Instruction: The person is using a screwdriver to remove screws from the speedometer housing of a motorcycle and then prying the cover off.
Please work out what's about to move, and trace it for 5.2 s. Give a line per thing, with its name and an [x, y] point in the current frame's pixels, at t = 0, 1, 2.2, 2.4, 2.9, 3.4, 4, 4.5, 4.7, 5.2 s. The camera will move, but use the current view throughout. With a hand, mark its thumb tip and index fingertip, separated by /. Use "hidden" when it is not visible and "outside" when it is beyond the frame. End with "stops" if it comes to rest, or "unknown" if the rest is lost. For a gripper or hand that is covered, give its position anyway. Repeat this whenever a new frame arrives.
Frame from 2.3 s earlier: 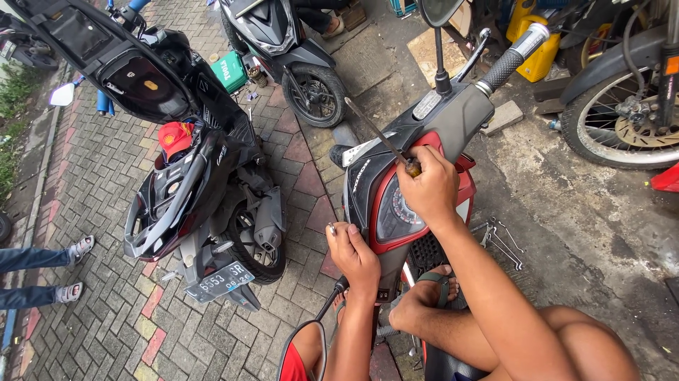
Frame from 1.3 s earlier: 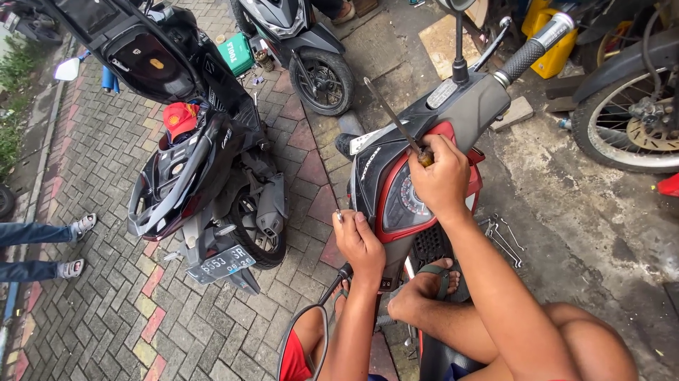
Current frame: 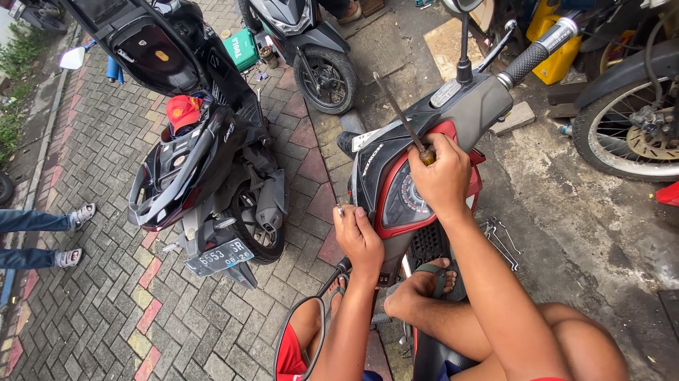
yellow-handled screwdriver: [405, 122] [405, 121] [402, 121] [404, 122] [404, 121] [401, 121] [408, 122] [412, 144] [427, 139] [412, 143]
right hand: [414, 147]/[422, 145] [413, 148]/[422, 144] [414, 149]/[421, 144] [413, 149]/[424, 143] [414, 148]/[423, 144] [415, 150]/[421, 147] [417, 150]/[424, 148] [416, 171]/[421, 167] [416, 172]/[418, 168] [410, 178]/[410, 173]

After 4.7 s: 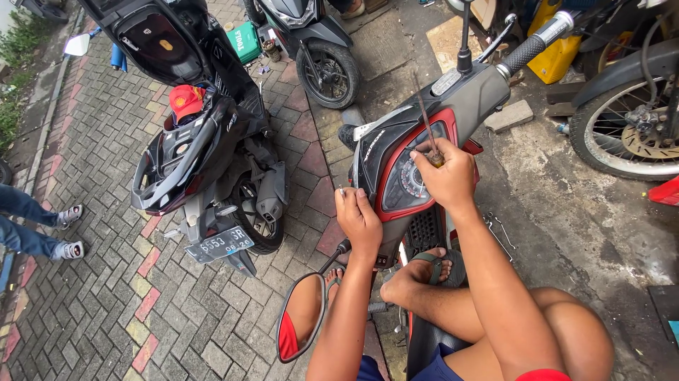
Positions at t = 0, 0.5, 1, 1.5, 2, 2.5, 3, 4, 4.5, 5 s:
yellow-handled screwdriver: [428, 125] [413, 128] [375, 166] [372, 165] [370, 167] [360, 178] stops
right hand: [416, 157]/[419, 153] [410, 163]/[411, 158] [394, 188]/[390, 183] [388, 189]/[386, 183] stops

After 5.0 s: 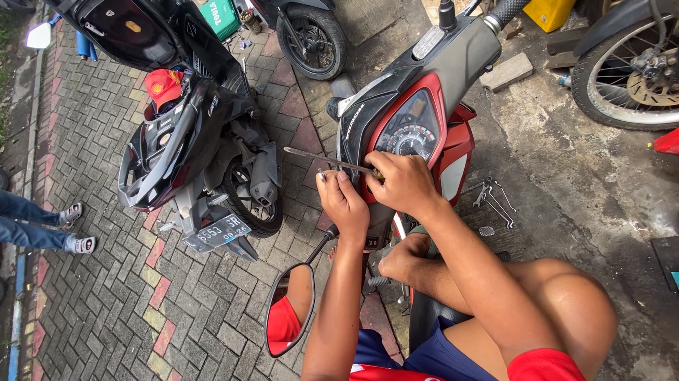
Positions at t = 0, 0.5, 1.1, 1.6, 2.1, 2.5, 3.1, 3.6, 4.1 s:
yellow-handled screwdriver: [337, 163] [362, 140] [444, 186] [427, 190] [438, 182] [438, 174] [412, 164] [414, 157] [411, 162]
cigarette: [321, 177] [319, 176] [322, 176] [323, 174] [365, 240] [321, 204] [292, 154] [288, 148] [287, 145]
left hand: [340, 174]/[348, 184] [334, 176]/[346, 184] [339, 177]/[348, 181] [341, 174]/[349, 181] [380, 227]/[369, 247] [334, 196]/[333, 195] [308, 151]/[311, 158] [306, 147]/[310, 155] [305, 143]/[309, 153]
right hand: [366, 172]/[367, 164] [374, 162]/[374, 157] [482, 212]/[458, 189] [467, 212]/[439, 192] [479, 207]/[453, 184] [483, 202]/[456, 180] [439, 197]/[425, 174] [440, 193]/[430, 167] [431, 199]/[420, 172]

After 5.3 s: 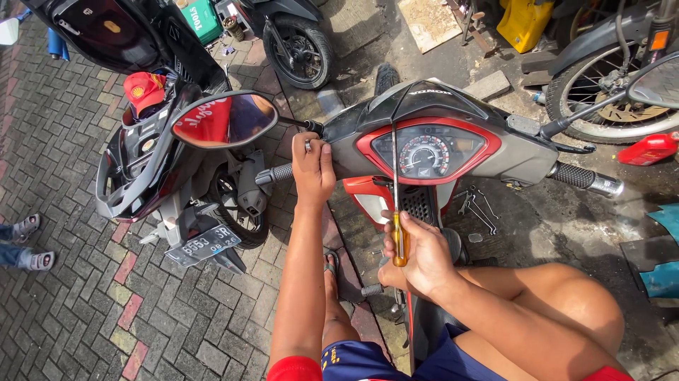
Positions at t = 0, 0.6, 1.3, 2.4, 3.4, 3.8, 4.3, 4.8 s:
yellow-handled screwdriver: [397, 196] [400, 194] [403, 195] [407, 193] [406, 190] stops
cigarette: [308, 146] [308, 143] [309, 139] [311, 132] [313, 125] [314, 121] [317, 114] [321, 105]
left hand: [323, 144]/[324, 156] [324, 139]/[326, 154] [323, 136]/[326, 151] [326, 130]/[328, 145] [328, 121]/[330, 138] [330, 118]/[331, 133] [334, 113]/[334, 129] [339, 103]/[337, 118]
right hand: [400, 214]/[385, 214] [397, 218]/[395, 221] [416, 205]/[391, 218] [410, 210]/[396, 222] [415, 206]/[399, 214] [417, 204]/[401, 215] [408, 213]/[401, 215] [414, 205]/[400, 210]

